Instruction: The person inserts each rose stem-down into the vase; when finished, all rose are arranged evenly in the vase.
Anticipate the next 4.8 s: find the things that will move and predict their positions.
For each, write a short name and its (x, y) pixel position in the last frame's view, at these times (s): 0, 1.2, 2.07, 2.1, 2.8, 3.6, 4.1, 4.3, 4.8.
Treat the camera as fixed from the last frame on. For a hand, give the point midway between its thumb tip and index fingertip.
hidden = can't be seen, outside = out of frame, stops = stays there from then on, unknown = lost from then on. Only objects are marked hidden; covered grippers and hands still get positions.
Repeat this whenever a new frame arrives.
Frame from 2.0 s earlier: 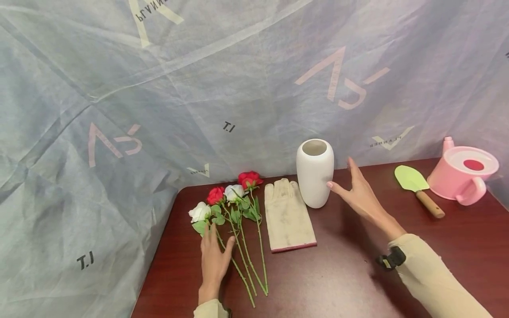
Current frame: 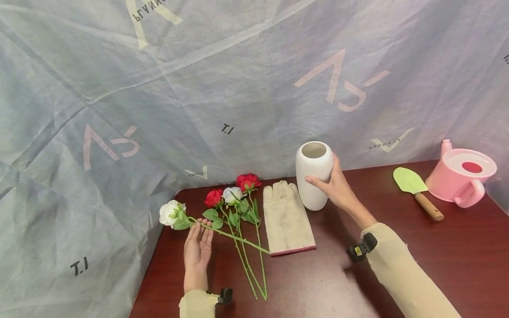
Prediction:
cream white rose: (173, 214) (186, 203) (182, 184) (181, 183) (186, 154) (210, 136) (231, 121) (234, 120) (267, 119)
left hand: (203, 221) (225, 187) (229, 167) (230, 166) (242, 149) (268, 141) (284, 139) (286, 138) (302, 147)

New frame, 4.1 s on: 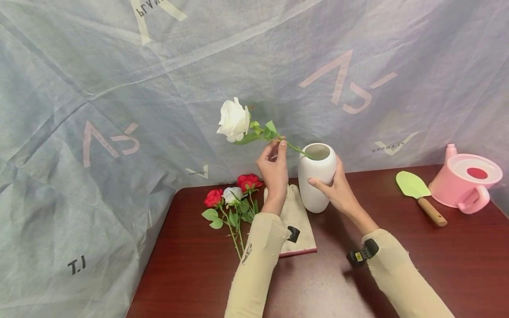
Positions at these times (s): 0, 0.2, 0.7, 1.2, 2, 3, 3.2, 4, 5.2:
cream white rose: (235, 120) (237, 119) (270, 119) (304, 117) stops
red rose: (214, 199) (214, 199) (214, 199) (214, 199) (214, 199) (212, 200) (210, 202) (200, 209) (174, 220)
left hand: (288, 139) (290, 139) (306, 149) (265, 193) (226, 233) (232, 226) (232, 227) (219, 230) (207, 216)

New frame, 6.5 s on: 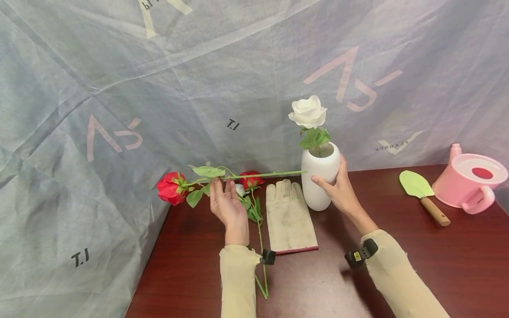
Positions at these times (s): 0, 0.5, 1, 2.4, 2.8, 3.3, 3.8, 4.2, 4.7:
red rose: (173, 188) (175, 180) (178, 166) (241, 112) (258, 104) (275, 103) stops
left hand: (218, 178) (225, 167) (236, 154) (294, 134) (301, 135) (309, 142) (302, 145) (260, 179) (222, 208)

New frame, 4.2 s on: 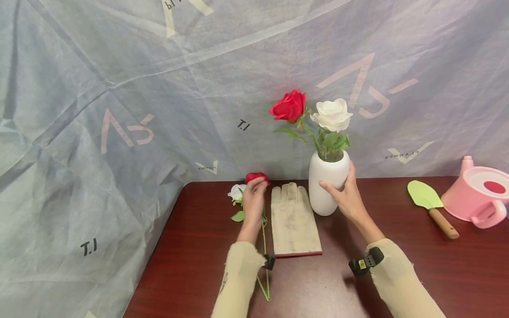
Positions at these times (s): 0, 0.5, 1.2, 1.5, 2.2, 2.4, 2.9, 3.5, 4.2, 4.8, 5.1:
bluish white rose: (237, 193) (237, 193) (237, 193) (239, 192) (236, 192) (233, 190) (206, 190) (186, 184) (187, 174) (197, 173) (195, 173)
left hand: (268, 180) (228, 208) (243, 223) (247, 223) (246, 222) (242, 219) (228, 210) (221, 186) (233, 169) (239, 163) (241, 161)

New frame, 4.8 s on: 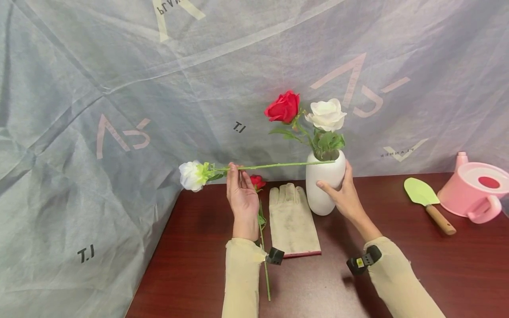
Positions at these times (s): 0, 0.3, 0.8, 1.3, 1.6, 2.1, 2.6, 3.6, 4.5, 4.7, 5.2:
bluish white rose: (192, 176) (191, 176) (192, 166) (205, 142) (223, 137) (239, 131) (259, 122) (290, 127) stops
left hand: (235, 165) (237, 163) (246, 155) (264, 141) (278, 141) (291, 140) (304, 140) (303, 166) (246, 224) (256, 229) (270, 233)

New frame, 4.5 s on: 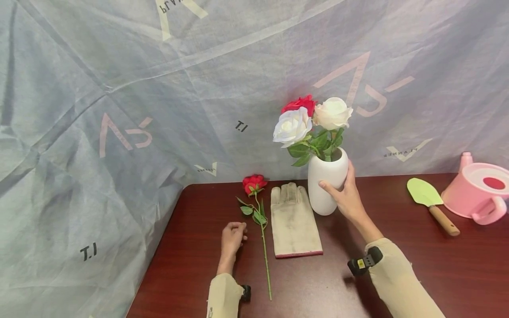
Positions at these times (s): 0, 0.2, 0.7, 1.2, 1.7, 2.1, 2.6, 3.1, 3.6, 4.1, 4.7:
red rose: (254, 185) (254, 185) (255, 186) (252, 186) (219, 201) (194, 210) (184, 214) (166, 220) (167, 211) (171, 199) (181, 180)
left hand: (248, 224) (257, 228) (271, 232) (262, 227) (257, 229) (247, 221) (246, 211) (246, 195) (257, 176) (268, 169) (282, 161)

